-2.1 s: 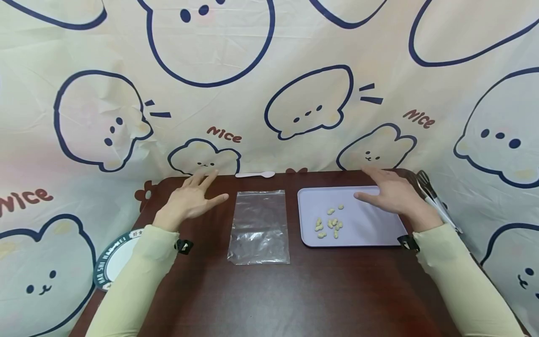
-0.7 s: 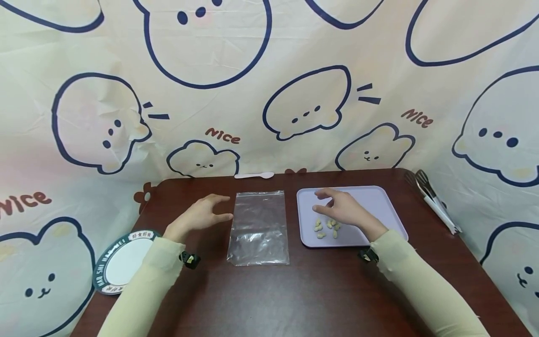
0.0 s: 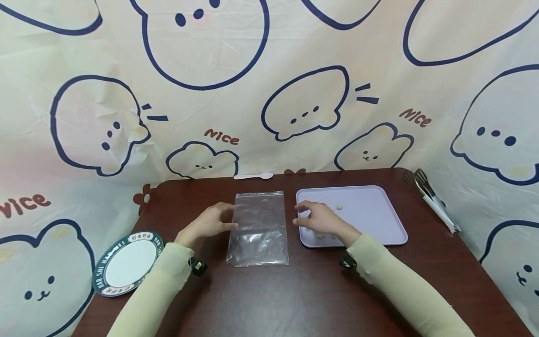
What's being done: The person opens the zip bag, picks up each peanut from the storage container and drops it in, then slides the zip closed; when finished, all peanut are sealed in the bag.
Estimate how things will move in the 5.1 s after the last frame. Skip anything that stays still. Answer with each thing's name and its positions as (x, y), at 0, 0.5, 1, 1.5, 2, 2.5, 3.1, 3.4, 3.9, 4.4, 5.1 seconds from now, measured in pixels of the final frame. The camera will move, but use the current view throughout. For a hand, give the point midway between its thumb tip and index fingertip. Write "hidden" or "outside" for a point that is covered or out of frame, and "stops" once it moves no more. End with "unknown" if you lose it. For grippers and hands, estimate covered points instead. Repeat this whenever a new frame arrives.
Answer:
left hand: (231, 216) (232, 218) (233, 221) (235, 224) (235, 226) (236, 228) (234, 226) (234, 225) (231, 226) (231, 223) (230, 217)
right hand: (288, 214) (282, 217) (276, 219) (274, 222) (273, 223) (273, 225) (273, 224) (273, 224) (274, 223) (274, 224) (281, 214)

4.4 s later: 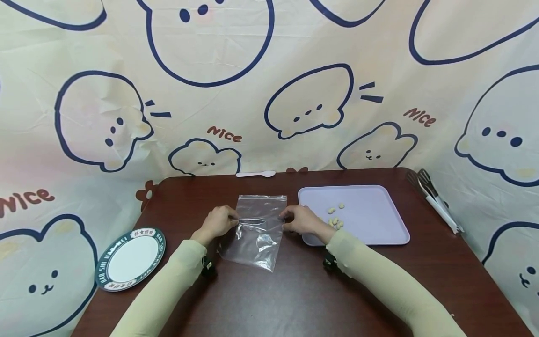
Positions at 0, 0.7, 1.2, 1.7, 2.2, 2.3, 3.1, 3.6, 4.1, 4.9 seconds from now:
clear plastic zip bag: (256, 231) (256, 231) (258, 232) (259, 233) (262, 237) (265, 239) (264, 237) (265, 232) (262, 228) (256, 235)
left hand: (233, 221) (232, 214) (233, 214) (236, 215) (235, 216) (235, 217) (237, 220) (239, 220) (239, 211) (244, 210)
right hand: (276, 222) (283, 212) (287, 202) (288, 202) (287, 202) (287, 202) (285, 200) (284, 197) (285, 198) (280, 210)

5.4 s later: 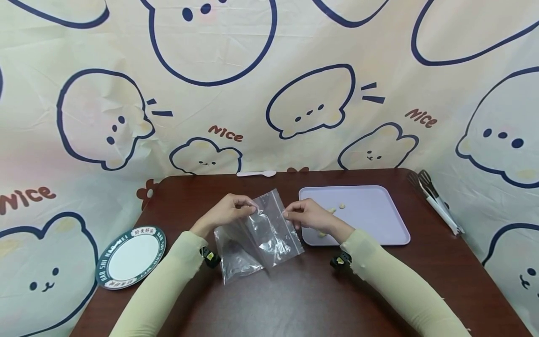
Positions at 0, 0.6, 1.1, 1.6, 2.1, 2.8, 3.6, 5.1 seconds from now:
clear plastic zip bag: (257, 237) (259, 235) (261, 234) (262, 228) stops
left hand: (251, 210) (250, 204) (267, 217) (278, 221) (278, 221) (275, 219) (273, 219) (260, 207)

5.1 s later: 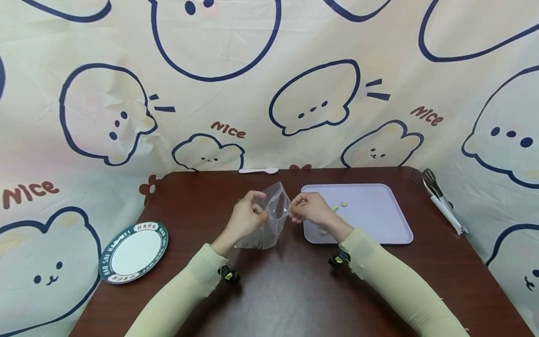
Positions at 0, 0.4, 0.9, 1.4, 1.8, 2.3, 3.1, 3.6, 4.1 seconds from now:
clear plastic zip bag: (266, 223) (268, 223) (268, 226) (267, 232) (264, 237) (266, 225) (266, 226) stops
left hand: (262, 205) (259, 207) (263, 207) (260, 211) (251, 210) (256, 204) (251, 206) (265, 208) (271, 212)

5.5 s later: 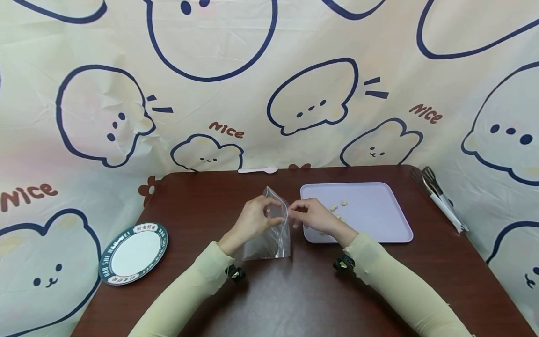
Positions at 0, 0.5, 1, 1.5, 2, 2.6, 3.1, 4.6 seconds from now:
right hand: (281, 214) (281, 213) (280, 207) (280, 206) (281, 205) (281, 201) (281, 204) (295, 209)

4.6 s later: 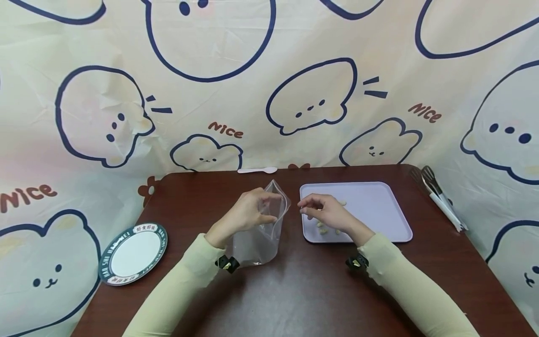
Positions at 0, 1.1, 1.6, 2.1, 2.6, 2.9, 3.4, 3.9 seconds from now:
clear plastic zip bag: (262, 230) (265, 224) (263, 224) (263, 223) (262, 221) stops
left hand: (274, 209) (263, 207) (281, 216) (282, 217) (281, 213) (279, 208) stops
right hand: (294, 208) (289, 217) (287, 214) (289, 212) (289, 210) (302, 216) (319, 230) (320, 233)

